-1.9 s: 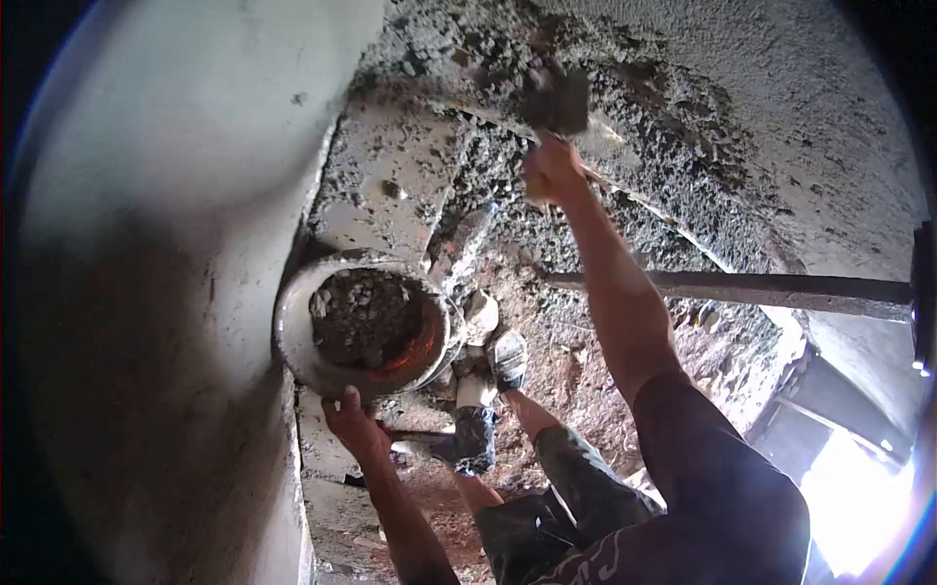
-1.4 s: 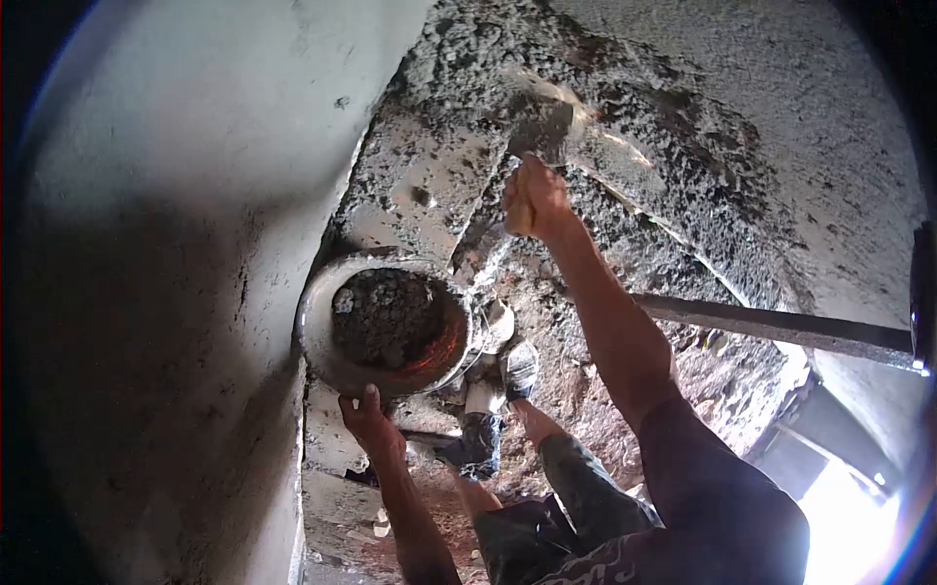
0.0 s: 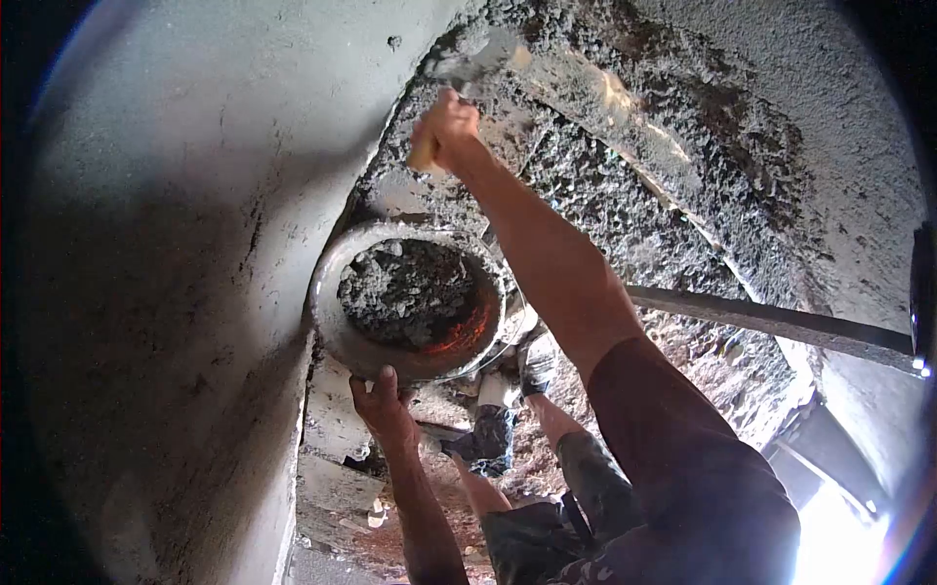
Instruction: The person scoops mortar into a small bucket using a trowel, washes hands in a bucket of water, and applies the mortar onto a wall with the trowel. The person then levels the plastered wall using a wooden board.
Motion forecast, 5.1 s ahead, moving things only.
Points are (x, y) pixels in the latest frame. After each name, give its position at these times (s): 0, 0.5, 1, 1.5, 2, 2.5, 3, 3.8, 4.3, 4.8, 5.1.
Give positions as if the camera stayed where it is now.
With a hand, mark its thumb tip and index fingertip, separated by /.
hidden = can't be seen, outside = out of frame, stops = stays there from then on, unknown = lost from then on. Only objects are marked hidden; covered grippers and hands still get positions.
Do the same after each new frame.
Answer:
steel trowel with wooden handle: (458, 85) (509, 190) (518, 47) (496, 58) (522, 79) (575, 106) (495, 64) (490, 131) (544, 163) (489, 286) (506, 310)
small mortar bucket with orange patch inside: (408, 300) (413, 293) (417, 290) (418, 284) (416, 284) (413, 287) (415, 287) (410, 288) (408, 294) (416, 295) (426, 310)
left hand: (387, 365)/(372, 360) (398, 358)/(377, 354) (398, 355)/(386, 359) (406, 353)/(388, 352) (402, 351)/(381, 344) (399, 353)/(382, 347) (399, 350)/(382, 345) (393, 352)/(375, 344) (392, 356)/(370, 346) (404, 352)/(388, 332) (417, 368)/(405, 343)
right hand: (448, 92)/(438, 108) (530, 202)/(517, 214) (493, 65)/(506, 66) (484, 43)/(477, 61) (521, 86)/(514, 105) (567, 96)/(561, 120) (510, 61)/(500, 79) (490, 118)/(497, 142) (546, 207)/(548, 211) (539, 331)/(541, 317) (543, 357)/(552, 342)

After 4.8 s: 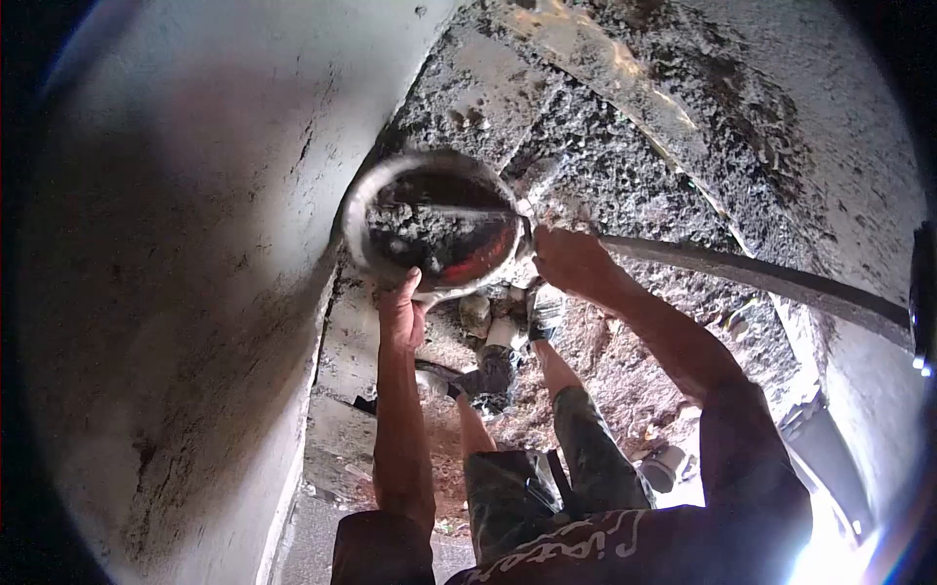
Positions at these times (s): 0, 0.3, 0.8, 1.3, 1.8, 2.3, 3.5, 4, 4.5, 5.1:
steel trowel with wooden handle: (495, 212) (509, 234) (651, 400) (404, 478) (564, 503) stops
small mortar bucket with orange patch inside: (432, 222) (439, 234) (411, 323) (384, 445) (399, 471) (586, 510) (575, 497) stops
large white plastic bucket: hidden hidden hidden (547, 504) (547, 504) (553, 531) (524, 509) stops
left hand: (417, 270)/(405, 255) (428, 287)/(419, 266) (394, 388)/(390, 367) (367, 499)/(363, 478) (385, 527)/(380, 514) (573, 545)/(575, 528) (585, 498)/(589, 493) (572, 534)/(568, 534) (584, 515)/(580, 515) (583, 517)/(579, 515)
right hand: (537, 254)/(540, 243) (540, 279)/(549, 267) (627, 441)/(634, 432) (419, 498)/(423, 490) (593, 524)/(586, 522) (571, 547)/(570, 544) (511, 493)/(515, 487) (568, 563)/(571, 555) (524, 512)/(530, 511) (510, 501)/(510, 495)

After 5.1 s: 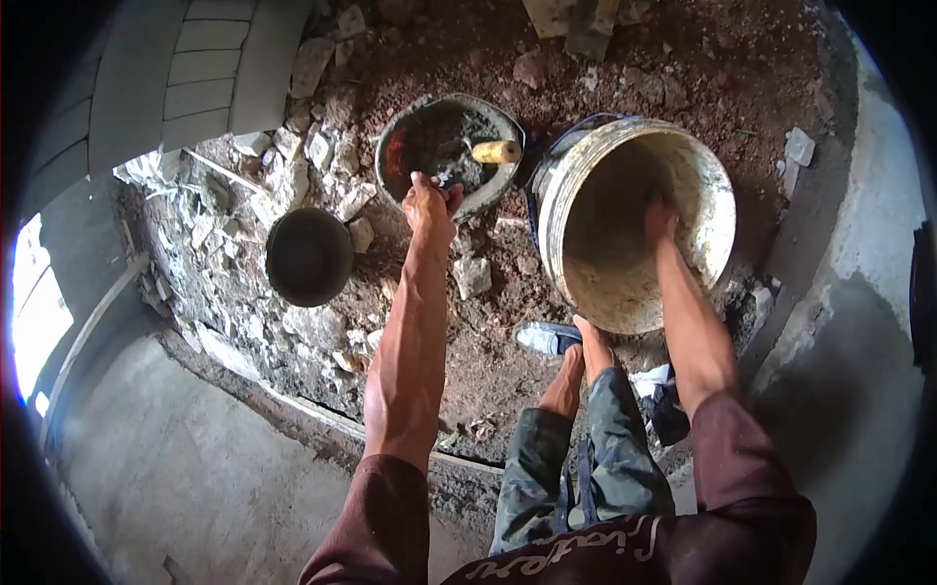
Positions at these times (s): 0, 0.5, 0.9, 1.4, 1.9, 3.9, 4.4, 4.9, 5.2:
left hand: (414, 170)/(437, 177) (420, 155)/(428, 155) (420, 185)/(439, 194) (413, 155)/(435, 165) (618, 188)/(622, 194) (471, 563)/(472, 553) (391, 582)/(389, 569) (495, 543)/(486, 530) (516, 558)/(517, 549)
right hand: (649, 187)/(645, 189) (509, 215)/(497, 200) (636, 179)/(621, 181) (585, 221)/(558, 227) (639, 202)/(624, 191) (721, 496)/(729, 481) (766, 563)/(760, 548) (765, 389)/(774, 372) (719, 458)/(722, 437)

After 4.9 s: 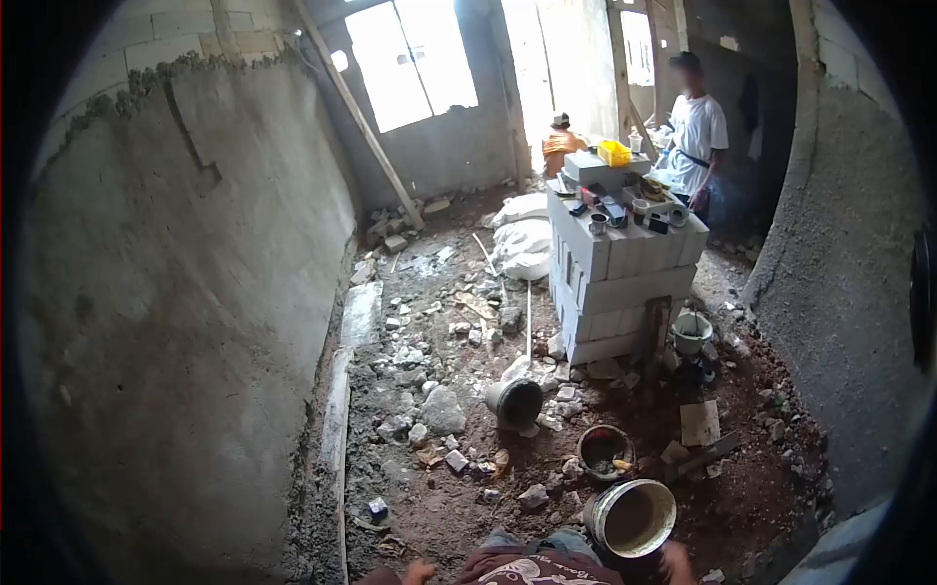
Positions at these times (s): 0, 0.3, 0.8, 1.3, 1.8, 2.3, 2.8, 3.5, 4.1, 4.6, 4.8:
left hand: (437, 561)/(427, 555) (417, 584)/outside (414, 537)/(407, 535) (460, 546)/(453, 549) (507, 511)/(500, 515) (539, 468)/(533, 474) (584, 430)/(578, 429) (579, 448)/(577, 451) (581, 443)/(576, 441) (583, 457)/(580, 461) (585, 448)/(574, 452)
right hand: (657, 553)/(662, 553) (619, 584)/(622, 581) (639, 419)/(642, 415) (618, 453)/(621, 453) (604, 459)/(606, 463) (600, 460)/(603, 463) (609, 457)/(611, 461) (637, 510)/(636, 505) (600, 455)/(609, 456) (610, 461)/(613, 465) (601, 459)/(604, 460)

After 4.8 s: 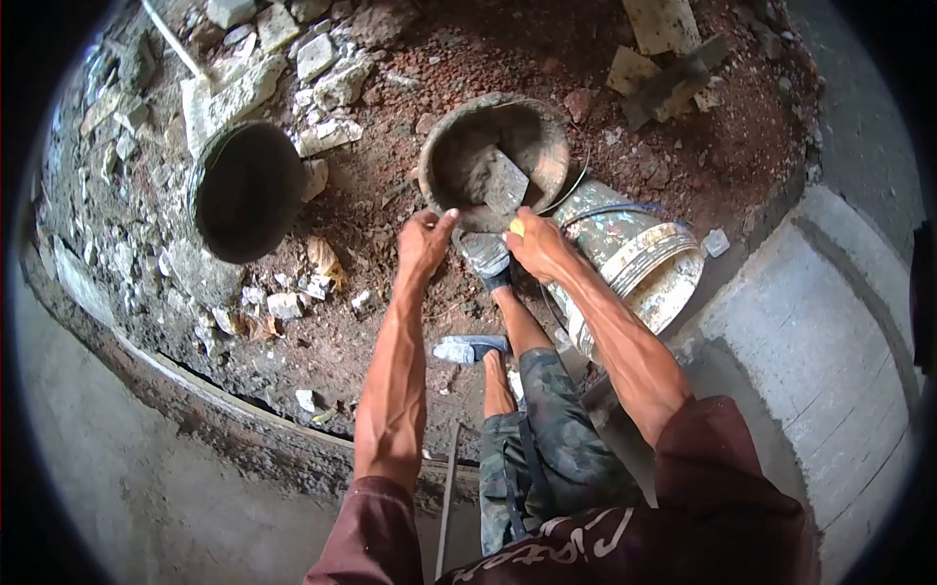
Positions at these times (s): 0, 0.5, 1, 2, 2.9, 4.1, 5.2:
steel trowel with wooden handle: (509, 197) (524, 183) (513, 191) (500, 207) (395, 437) (436, 569) (451, 572)
small mortar bucket with orange patch inside: (495, 162) (515, 162) (489, 159) (453, 165) (373, 425) (417, 547) (453, 552)
left hand: (454, 204)/(433, 211) (511, 111)/(522, 85) (451, 156)/(457, 136) (408, 202)/(398, 164) (384, 479)/(381, 467) (444, 568)/(442, 562) (487, 567)/(487, 566)
right hand: (515, 225)/(523, 214) (563, 208)/(562, 206) (540, 221)/(538, 207) (482, 226)/(494, 224) (418, 477)/(423, 460) outside/(438, 584) outside/(439, 584)

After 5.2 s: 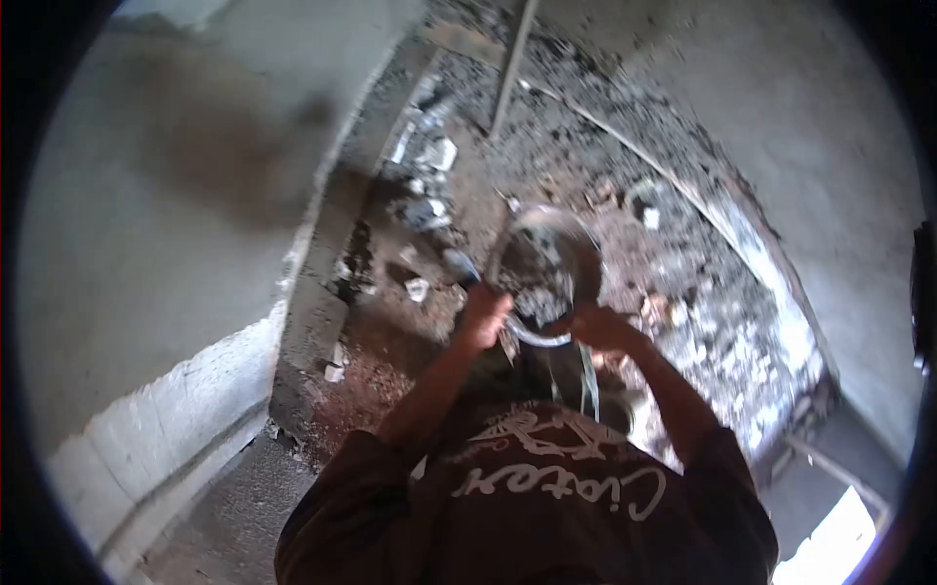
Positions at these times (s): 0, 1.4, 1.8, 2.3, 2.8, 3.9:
steel trowel with wooden handle: (556, 314) (359, 148) (400, 139) (390, 102) (333, 135) (319, 80)
small mortar bucket with orange patch inside: (543, 273) (357, 186) (388, 143) (376, 124) (315, 126) (276, 184)
left hand: (504, 303)/(503, 299) (343, 220)/(337, 220) (364, 180)/(361, 178) (348, 153)/(346, 146) (289, 149)/(295, 132) (260, 207)/(261, 198)
right hand: (575, 327)/(577, 329) (391, 150)/(392, 141) (415, 144)/(427, 145) (422, 113)/(429, 107) (327, 162)/(338, 162) (320, 103)/(320, 104)

